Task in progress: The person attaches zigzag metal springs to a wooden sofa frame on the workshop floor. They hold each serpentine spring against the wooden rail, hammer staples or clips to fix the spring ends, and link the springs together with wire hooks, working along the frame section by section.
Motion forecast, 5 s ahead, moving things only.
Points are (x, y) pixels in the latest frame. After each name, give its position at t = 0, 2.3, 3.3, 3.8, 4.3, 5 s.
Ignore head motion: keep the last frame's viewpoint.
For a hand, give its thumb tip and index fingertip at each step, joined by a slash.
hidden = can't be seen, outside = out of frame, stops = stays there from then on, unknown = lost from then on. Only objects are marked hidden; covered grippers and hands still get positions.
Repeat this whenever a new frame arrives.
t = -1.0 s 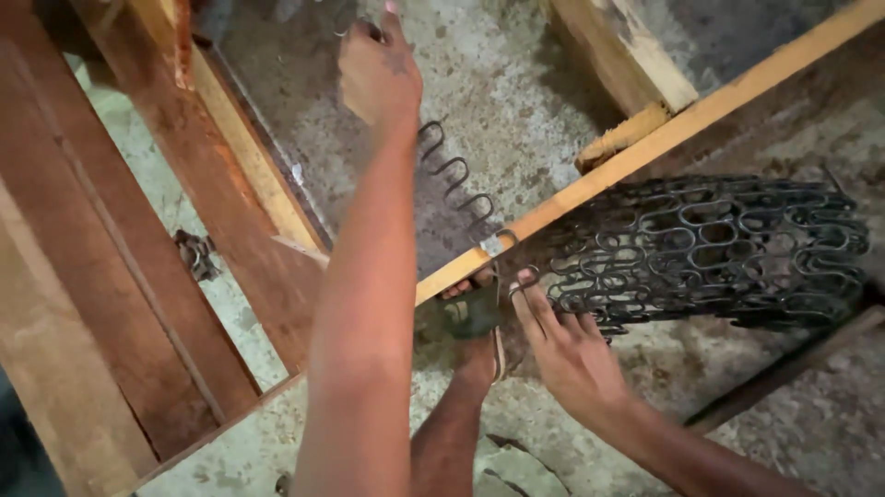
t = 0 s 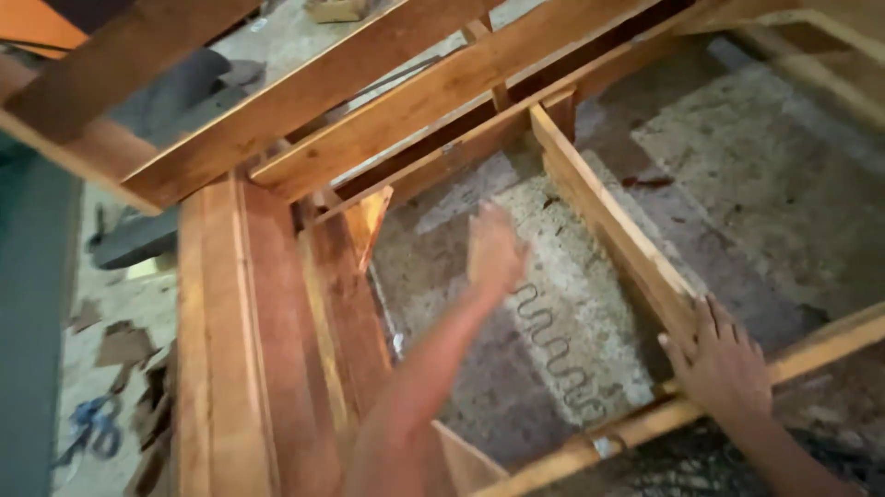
small nails: hidden hidden outside outside (612, 447) (561, 436)
right hand: (667, 337)/(708, 297) outside outside outside outside outside

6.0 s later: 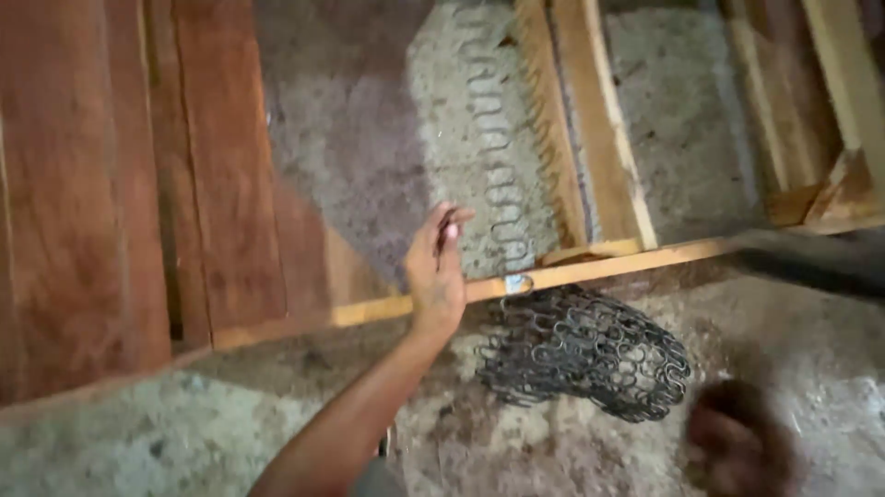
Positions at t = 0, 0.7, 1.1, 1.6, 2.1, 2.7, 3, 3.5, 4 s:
wooden-handled hammer: (788, 304) (741, 308) (785, 350) (601, 336) (593, 332) (827, 338) (598, 324) (783, 411) (569, 342)
small nails: (442, 235) (438, 263) (442, 251) (512, 279) hidden hidden hidden hidden hidden
left hand: (451, 233)/(449, 209) (454, 247)/(454, 239) (458, 242)/(458, 226) (513, 284)/(514, 275) (513, 293)/(518, 282) (446, 277)/(447, 229) (434, 280)/(436, 236) (434, 253)/(426, 225) (437, 242)/(428, 216)
right hand: (642, 401)/(655, 391) (631, 403)/(641, 397) (688, 413)/(674, 386) (620, 396)/(639, 401) (623, 398)/(642, 395) (634, 436)/(645, 425) (624, 394)/(626, 380) (634, 400)/(631, 396) (621, 398)/(637, 390)

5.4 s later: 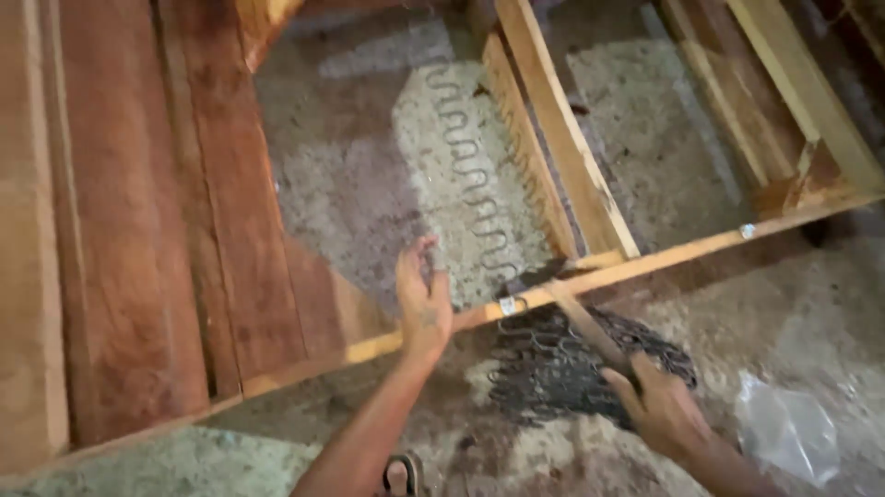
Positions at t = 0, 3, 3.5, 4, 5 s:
saw blade with white taped handle: hidden outside (826, 48) (791, 159) outside
zigzag spring strip: (466, 166) (466, 166) (466, 166) (445, 145) (391, 93)
right hand: (607, 380)/(625, 376) (829, 128)/outside (778, 108)/(796, 64) (776, 200)/(787, 199) outside

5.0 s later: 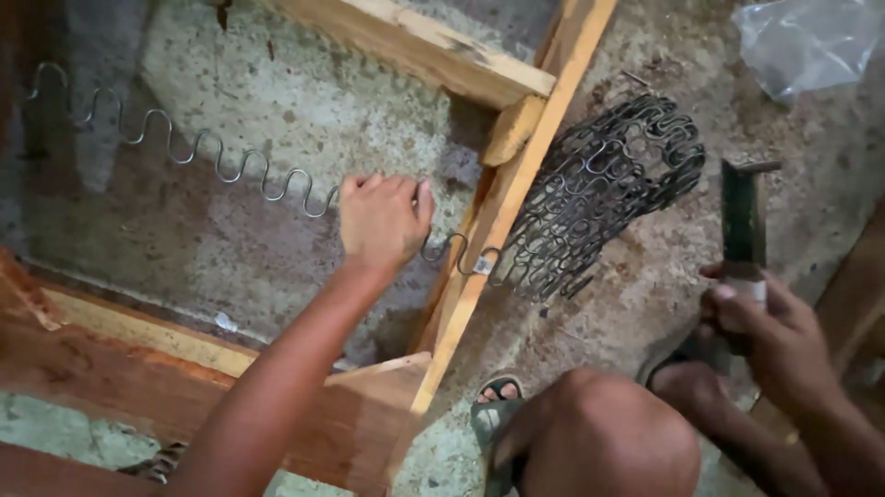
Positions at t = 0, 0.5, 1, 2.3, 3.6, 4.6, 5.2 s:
saw blade with white taped handle: (744, 242) (686, 266) (540, 223) (539, 264) (500, 261) (497, 241) (496, 225)
zigzag spring strip: (242, 166) (253, 173) (243, 180) (260, 189) (243, 157) (230, 146) (230, 156)
left hand: (428, 184)/(415, 198) (424, 183)/(410, 189) (415, 188)/(402, 199) (438, 206)/(423, 214) (480, 230)/(440, 219) (480, 215)/(444, 206) (481, 216)/(444, 209)
right hand: (725, 290)/(706, 275) (644, 298)/(644, 287) (522, 237)/(533, 226) (522, 249)/(535, 236) (478, 286)/(495, 273) (478, 282)/(495, 278) (479, 277)/(497, 277)

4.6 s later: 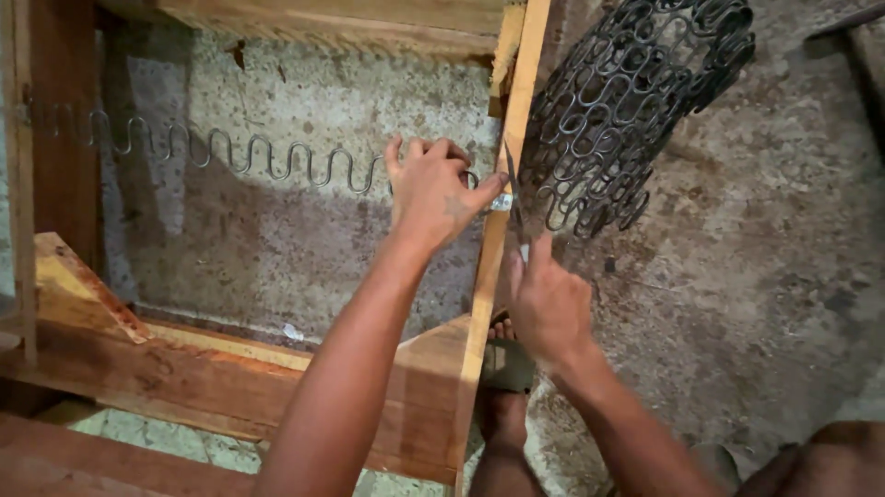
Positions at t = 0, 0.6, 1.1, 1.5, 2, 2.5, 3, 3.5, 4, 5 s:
saw blade with white taped handle: (517, 207) (514, 191) (516, 202) (513, 188) (518, 191) (522, 211) (523, 220) (523, 209) (516, 182) (522, 199)
left hand: (504, 183)/(468, 180) (503, 183)/(467, 183) (501, 183)/(466, 192) (501, 181)/(467, 186) (503, 180)/(469, 180) (502, 180)/(467, 182) (501, 181)/(469, 180) (480, 159)/(468, 180) stops
right hand: (512, 256)/(532, 250) (512, 250)/(534, 249) (512, 248)/(533, 243) (516, 249)/(538, 247) (519, 239)/(543, 240) (521, 245)/(543, 245) (521, 258)/(543, 251) (526, 255)/(546, 254) stops

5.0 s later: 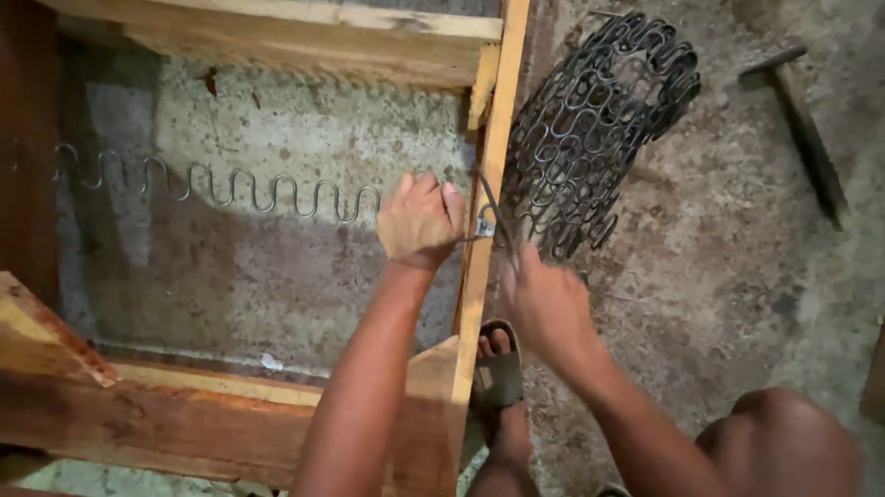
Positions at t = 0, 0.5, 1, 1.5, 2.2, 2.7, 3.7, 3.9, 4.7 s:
saw blade with white taped handle: (498, 218) (506, 243) (504, 226) (500, 205) (503, 220) (506, 239) (501, 213) (498, 210) (501, 221)

